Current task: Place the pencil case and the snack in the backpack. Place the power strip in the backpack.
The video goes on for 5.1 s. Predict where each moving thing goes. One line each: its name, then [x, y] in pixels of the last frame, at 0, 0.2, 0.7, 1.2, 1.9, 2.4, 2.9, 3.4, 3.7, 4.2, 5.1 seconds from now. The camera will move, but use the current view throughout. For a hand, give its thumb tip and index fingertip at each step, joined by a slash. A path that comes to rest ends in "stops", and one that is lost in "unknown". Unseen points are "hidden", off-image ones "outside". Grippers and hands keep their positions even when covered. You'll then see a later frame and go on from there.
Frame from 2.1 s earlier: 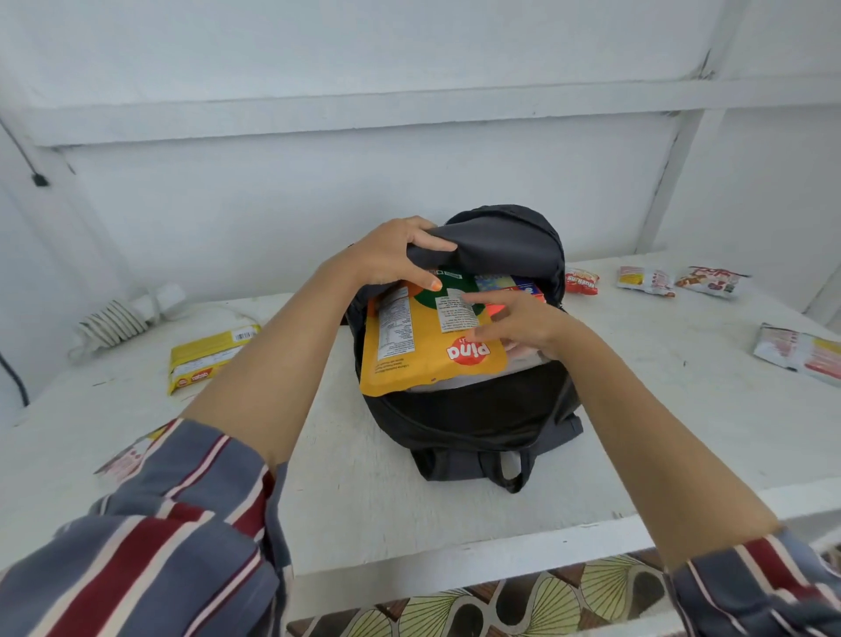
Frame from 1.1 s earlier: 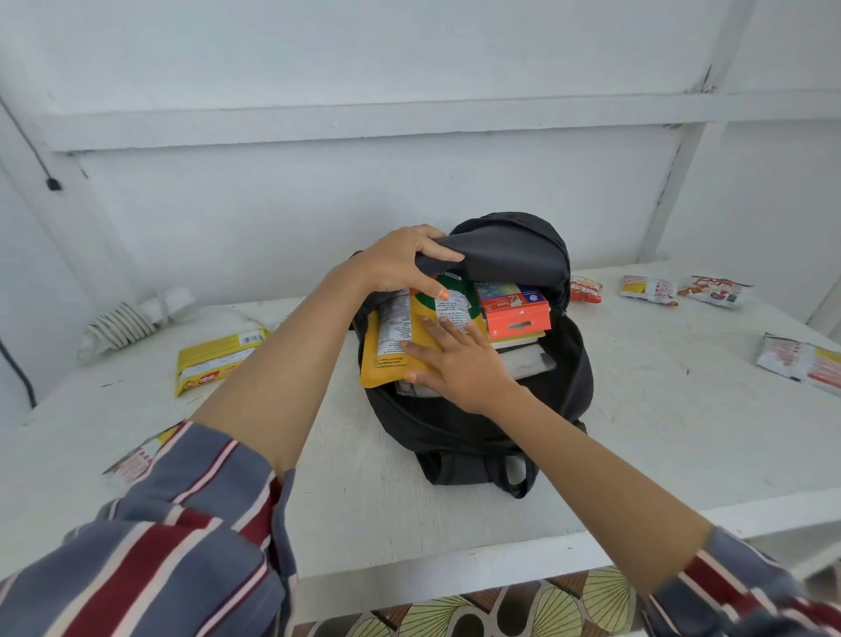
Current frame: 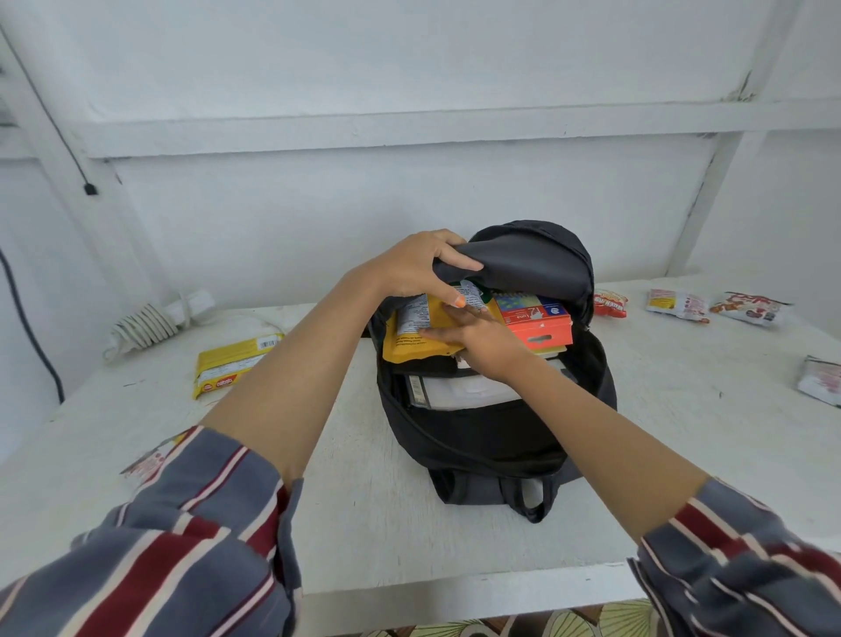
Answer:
black backpack: [493, 368] [492, 369] [491, 368] [488, 369] [488, 368] [482, 359] [467, 349] [486, 329] stops
left hand: [463, 299]/[480, 266] [463, 299]/[480, 267] [463, 299]/[480, 267] [463, 300]/[480, 271] [465, 313]/[480, 283] [470, 356]/[480, 339] [470, 333]/[486, 315] [335, 334]/[336, 316] [225, 370]/[224, 345] [135, 359]/[144, 340] [173, 347]/[173, 287]
right hand: [456, 344]/[420, 322] [439, 359]/[424, 327] [438, 353]/[427, 329] [438, 342]/[427, 319] [435, 346]/[426, 324] [603, 331]/[581, 325] [623, 316]/[600, 308] [443, 294]/[414, 284] [325, 336]/[308, 321] [251, 339]/[242, 329] [247, 313]/[254, 315]

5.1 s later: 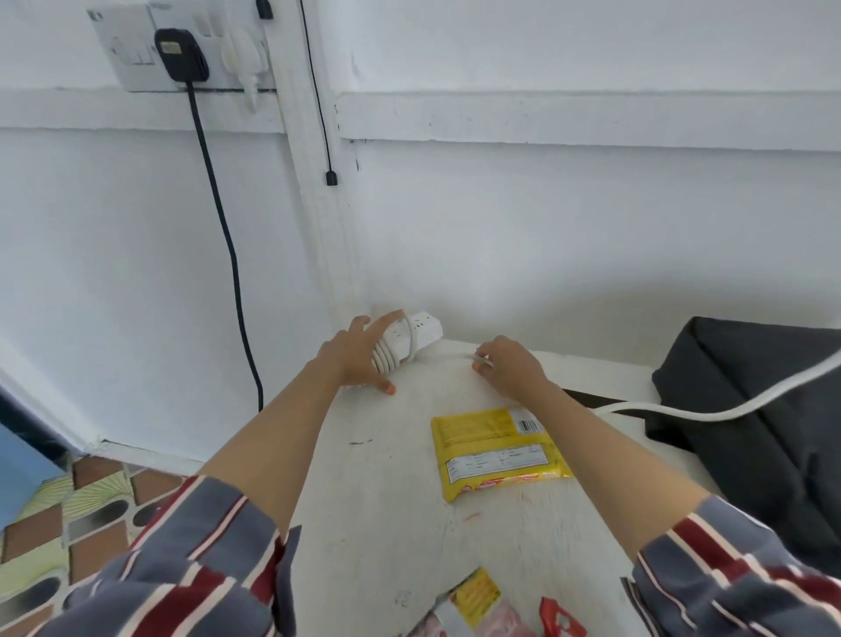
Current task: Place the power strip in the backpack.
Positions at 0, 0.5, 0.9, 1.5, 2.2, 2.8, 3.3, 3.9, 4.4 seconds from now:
white power strip with coiled cord: [392, 347] [391, 347] [394, 357] [419, 295] [600, 345] [825, 370] [817, 315] outside outside
left hand: [394, 391]/[397, 310] [392, 378]/[397, 321] [387, 390]/[388, 340] [429, 323]/[416, 272] [566, 374]/[597, 295] [818, 440]/outside outside [810, 365]/[838, 260] outside
right hand: [477, 357]/[478, 357] [476, 360]/[479, 379] [481, 349]/[484, 358] [486, 348]/[503, 368] [684, 286]/[669, 293] outside [840, 328]/[833, 345] outside outside

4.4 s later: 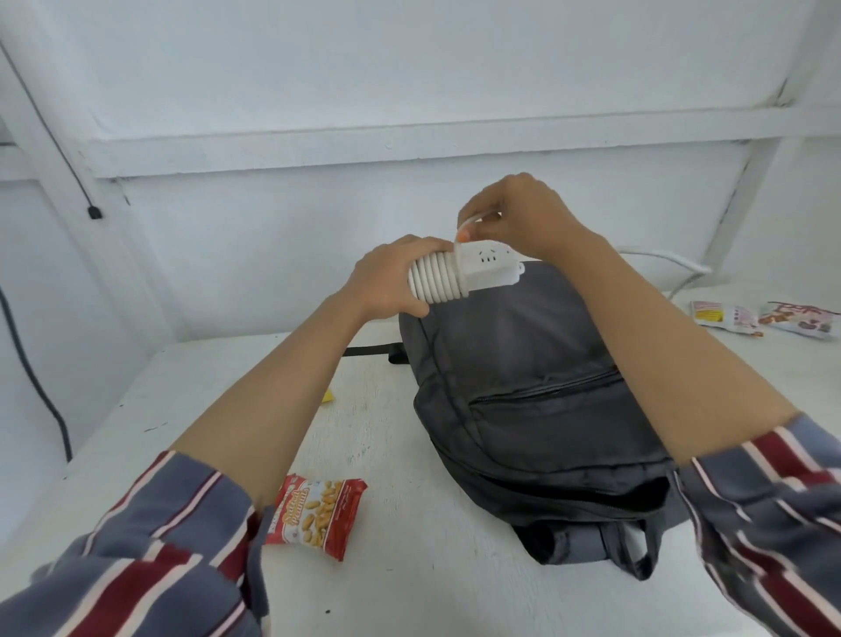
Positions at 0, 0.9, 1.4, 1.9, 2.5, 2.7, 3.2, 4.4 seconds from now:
white power strip with coiled cord: [439, 277] [450, 308] [490, 268] [581, 272] [592, 276] [578, 279] [570, 276] [552, 266]
left hand: [426, 310]/[447, 246] [436, 343]/[475, 278] [492, 315]/[513, 235] [571, 308]/[592, 237] [599, 315]/[607, 243] [631, 305]/[576, 239] [621, 303]/[566, 251] [604, 290]/[583, 230]
right hand: [459, 237]/[458, 235] [495, 264]/[493, 276] [589, 295]/[586, 303] [644, 276]/[633, 272] [625, 262]/[614, 243] [603, 268]/[597, 265] [624, 284]/[602, 257] [588, 263]/[562, 267]

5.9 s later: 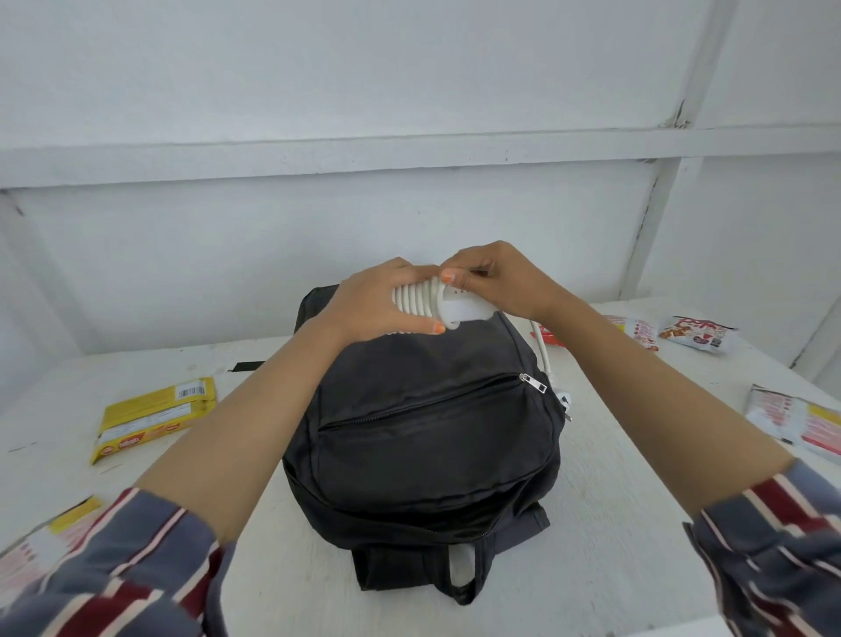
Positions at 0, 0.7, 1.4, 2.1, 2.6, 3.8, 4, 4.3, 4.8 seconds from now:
white power strip with coiled cord: [420, 301] [434, 300] [444, 310] [447, 317] [433, 287] [426, 319] [423, 324] [407, 322] [411, 333]
left hand: [447, 326]/[448, 278] [469, 325]/[455, 272] [477, 348]/[458, 259] [476, 343]/[475, 270] [469, 311]/[455, 253] [467, 331]/[447, 299] [464, 319]/[455, 292] [443, 301]/[445, 286] [449, 285]/[457, 298]
right hand: [442, 272]/[430, 277] [454, 274]/[462, 278] [465, 273]/[470, 284] [484, 276]/[474, 281] [500, 298]/[495, 300] [450, 303]/[435, 275] [449, 279]/[431, 277] [471, 263]/[446, 279] [446, 302]/[440, 283]

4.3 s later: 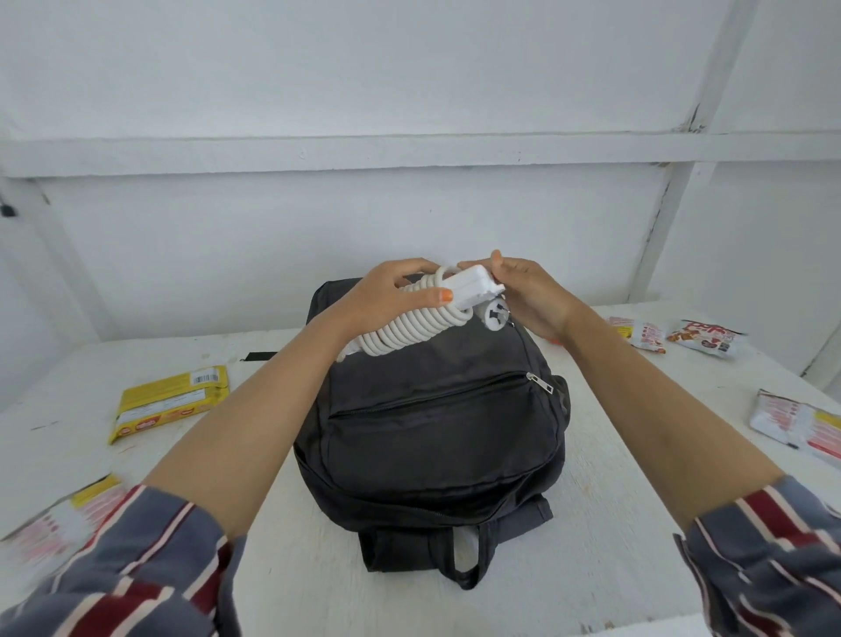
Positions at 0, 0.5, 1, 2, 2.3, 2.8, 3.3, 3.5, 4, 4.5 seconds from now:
white power strip with coiled cord: [418, 315] [421, 326] [442, 335] [482, 342] [481, 375] [503, 440] [570, 436] [578, 434] [469, 427] [456, 431]
left hand: [454, 295]/[457, 281] [461, 280]/[468, 293] [485, 316]/[470, 257] [482, 379]/[511, 294] [478, 417]/[515, 325] [421, 468]/[415, 428] [407, 452]/[435, 430] [404, 409]/[425, 357] [400, 355]/[428, 306] [403, 360]/[429, 307]
right hand: [483, 259]/[457, 275] [457, 297]/[452, 278] [481, 296]/[474, 282] [513, 336]/[503, 304] [518, 367]/[506, 340] [562, 426]/[547, 402] [654, 446]/[615, 400] [679, 449]/[604, 402] [525, 407]/[514, 394] [503, 405]/[497, 401]

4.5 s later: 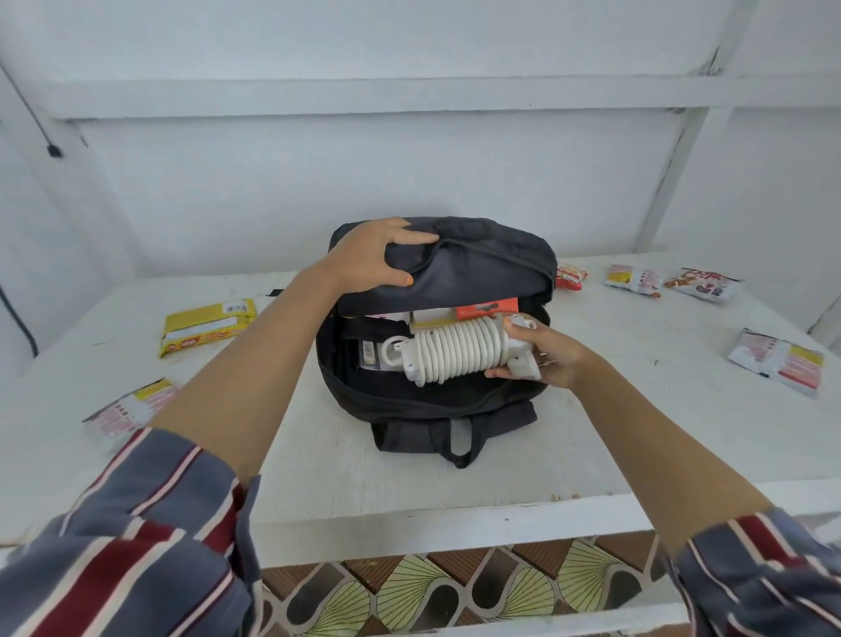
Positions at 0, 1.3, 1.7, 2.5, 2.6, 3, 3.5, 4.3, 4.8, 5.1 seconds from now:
left hand: [412, 283]/[436, 237] [409, 272]/[428, 246] [448, 358]/[453, 306] [436, 368]/[448, 319] [441, 363]/[452, 317] stops
right hand: [499, 327]/[495, 325] [498, 316]/[509, 315] [505, 309]/[522, 305] [506, 312]/[520, 310] [506, 312]/[523, 306] [503, 308]/[524, 304] [487, 360]/[513, 312] [502, 344]/[499, 310] stops

